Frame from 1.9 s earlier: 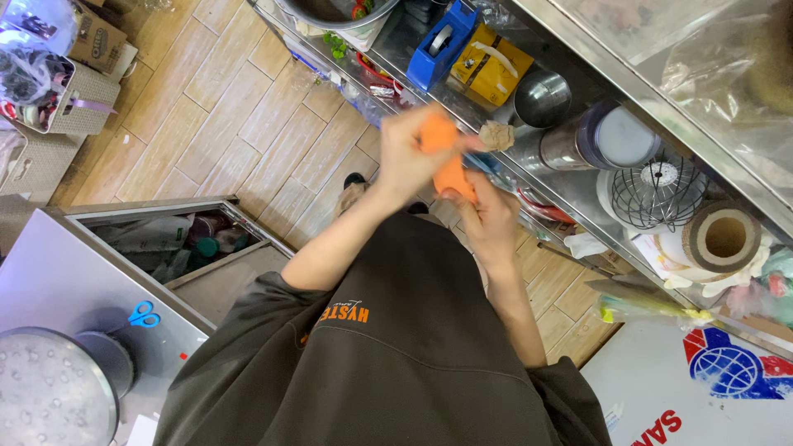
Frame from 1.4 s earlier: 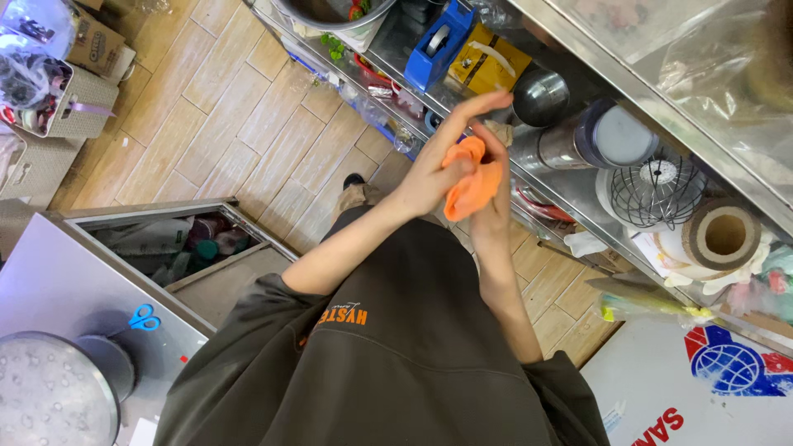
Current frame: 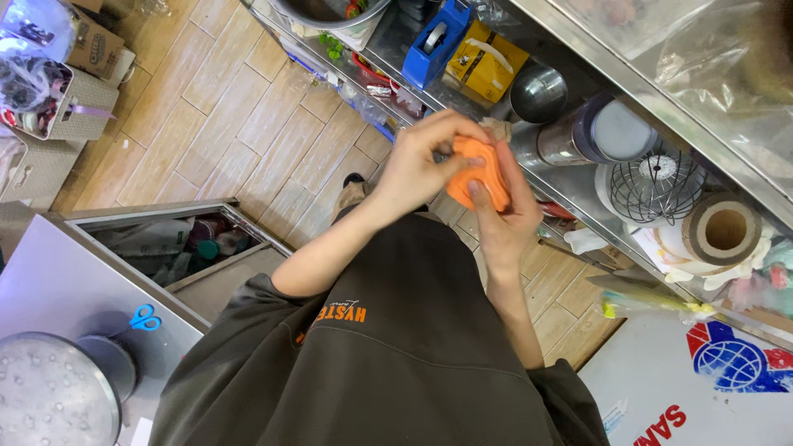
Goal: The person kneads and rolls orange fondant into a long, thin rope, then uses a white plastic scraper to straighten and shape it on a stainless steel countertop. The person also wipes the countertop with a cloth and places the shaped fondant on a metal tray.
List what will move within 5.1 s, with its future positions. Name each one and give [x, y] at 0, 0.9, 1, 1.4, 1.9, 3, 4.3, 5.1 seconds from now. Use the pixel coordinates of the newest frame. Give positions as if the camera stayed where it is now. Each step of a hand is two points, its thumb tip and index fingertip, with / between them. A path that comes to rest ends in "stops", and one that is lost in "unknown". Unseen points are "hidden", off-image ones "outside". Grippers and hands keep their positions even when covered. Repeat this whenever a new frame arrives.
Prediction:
orange fondant: [477, 175] [455, 140] [469, 130] [469, 172] [482, 157] [457, 231] [450, 236] [442, 228]
left hand: [475, 158]/[481, 137] [436, 114]/[436, 103] [433, 100]/[432, 84] [477, 178]/[491, 118] [465, 138]/[469, 112] [453, 253]/[483, 141] [408, 356]/[455, 300] [427, 287]/[449, 243]
right hand: [473, 187]/[508, 148] [487, 166]/[499, 142] [533, 156]/[544, 136] [468, 164]/[473, 136] [554, 167]/[507, 141] [492, 262]/[495, 164] [482, 245]/[503, 139] [537, 322]/[544, 197]

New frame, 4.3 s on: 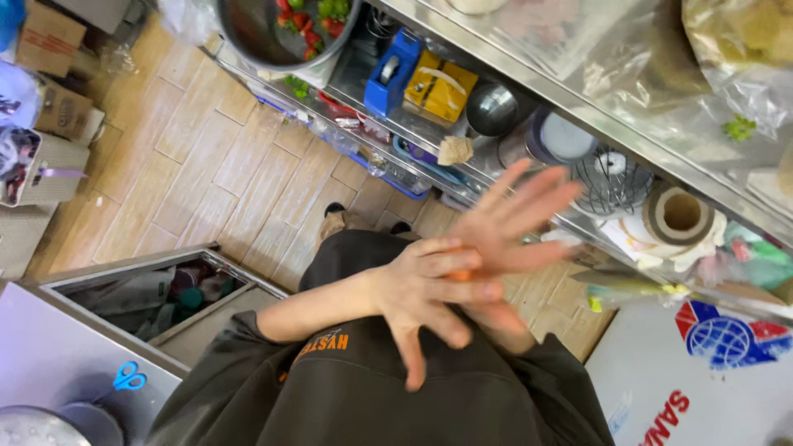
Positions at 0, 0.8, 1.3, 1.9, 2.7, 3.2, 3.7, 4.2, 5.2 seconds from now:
orange fondant: [460, 269] [451, 260] [415, 259] [501, 252] [456, 264] [433, 250] [452, 206] [497, 162] [332, 218]
left hand: [411, 385]/[464, 332] [431, 315]/[457, 274] [403, 346]/[420, 272] [476, 306]/[518, 215] [470, 254]/[524, 190] [443, 222]/[467, 137] [405, 177]/[399, 89] [459, 197]/[454, 151] [342, 206]/[298, 148]
right hand: [490, 279]/[514, 180] [543, 357]/[554, 239] [454, 392]/[465, 300] [513, 366]/[593, 264] [467, 277]/[492, 202] [482, 266]/[471, 185] [496, 233]/[444, 171] [591, 153]/[523, 102] [341, 216]/[312, 177]

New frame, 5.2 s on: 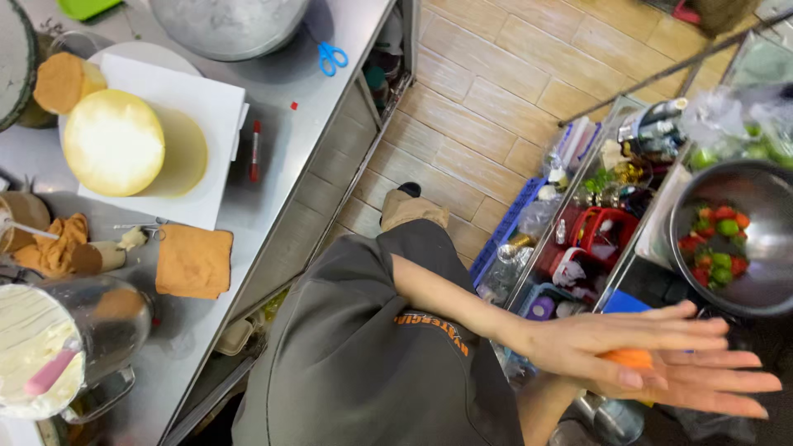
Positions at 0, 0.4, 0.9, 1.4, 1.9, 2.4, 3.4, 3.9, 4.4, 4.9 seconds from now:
orange fondant: [627, 361] [599, 327] [593, 246] [551, 189] [499, 128] [506, 135] [421, 95] [409, 29] outside outside
left hand: [686, 441]/[772, 399] [621, 387]/[722, 349] [581, 271]/[660, 203] [573, 233]/[650, 119] [480, 51]/outside outside outside outside outside outside
right hand: [625, 365]/[663, 312] [580, 322]/[626, 262] [618, 276]/[672, 203] [596, 209]/[630, 118] [499, 128]/[527, 90] [509, 121]/[521, 102] [412, 90]/[420, 76] [407, 16]/outside outside outside

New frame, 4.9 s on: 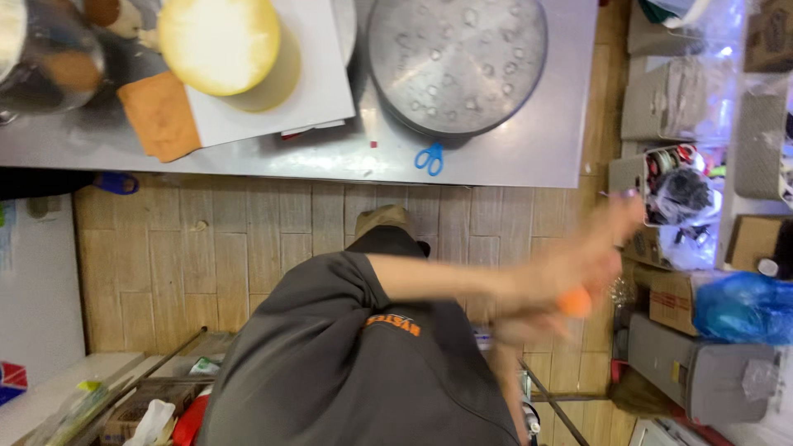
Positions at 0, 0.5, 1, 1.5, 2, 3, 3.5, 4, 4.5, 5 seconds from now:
orange fondant: [574, 301] [560, 258] [536, 282] [580, 257] [584, 214] [526, 199] [479, 215] [462, 218] [448, 220] [458, 228]
blue-handled scissors: [430, 157] [430, 157] [430, 157] [427, 157] [477, 63] stops
orange cloth: [159, 116] [159, 116] [159, 116] [159, 116] [159, 116] [159, 116] [159, 116] [159, 116] [164, 109] [83, 172]
round metal cake turntable: [456, 52] [460, 44] outside stops
left hand: [637, 295]/[663, 230] [496, 158]/[507, 113] [546, 155]/[558, 112] [456, 191]/[463, 152] [520, 155]/[527, 111] [396, 194]/[407, 176] [227, 134]/[225, 134] [205, 105]/[214, 98] [191, 125]/[173, 109] [72, 205]/[52, 167]
right hand: [543, 277]/[581, 263] [573, 251]/[572, 236] [550, 276]/[552, 264] [587, 250]/[591, 239] [604, 209]/[593, 195] [547, 186]/[528, 177] [500, 205]/[485, 193] [481, 209]/[470, 198] [465, 210]/[455, 199] [473, 217]/[463, 208]

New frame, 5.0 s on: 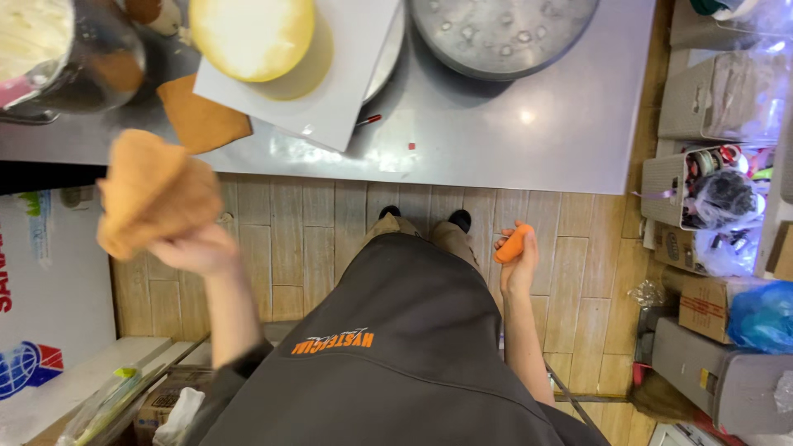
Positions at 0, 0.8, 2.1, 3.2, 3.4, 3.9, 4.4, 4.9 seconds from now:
orange fondant: [513, 243] [564, 300] [525, 285] [533, 284] [554, 317] outside outside outside
orange cloth: [155, 192] [518, 117] [418, 122] [385, 99] [381, 107] [428, 188] stops
left hand: [148, 227]/[126, 187] [540, 111]/[517, 76] [445, 123]/[432, 86] [405, 100]/[387, 85] [461, 140]/[456, 97] outside [466, 404]/[494, 402] outside
right hand: [531, 234]/[517, 222] [586, 300]/[575, 283] [531, 281]/[526, 269] [536, 282]/[532, 268] [584, 327]/[569, 296] outside outside outside

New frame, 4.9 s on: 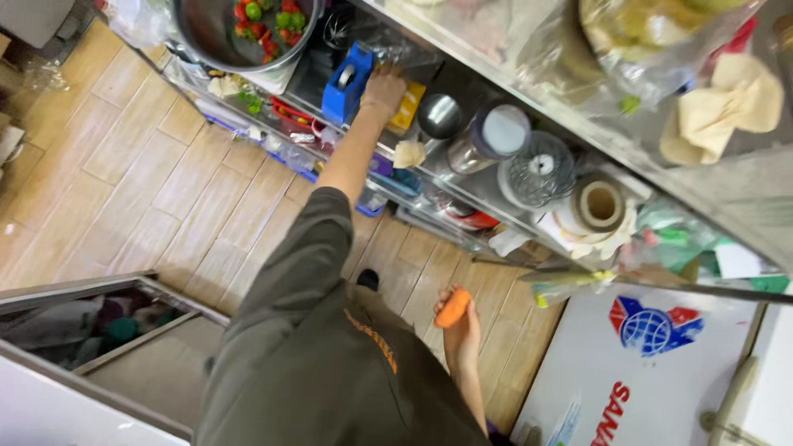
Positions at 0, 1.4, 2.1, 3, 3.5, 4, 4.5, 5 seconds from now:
orange fondant: [452, 308] [430, 284] [288, 351] [201, 359] [197, 356] [206, 343] [213, 337] [75, 395]
beige paper tissue: [394, 94] [359, 189] outside outside [68, 422] outside outside outside
left hand: [400, 89]/[408, 78] [337, 205]/[336, 195] outside outside [126, 390]/[87, 397] outside outside outside
right hand: [473, 301]/[453, 287] [445, 267]/[421, 261] [283, 332]/[272, 337] [186, 342]/[187, 347] [182, 343]/[187, 347] [193, 329]/[197, 333] [195, 323]/[200, 331] [56, 363]/[59, 394]

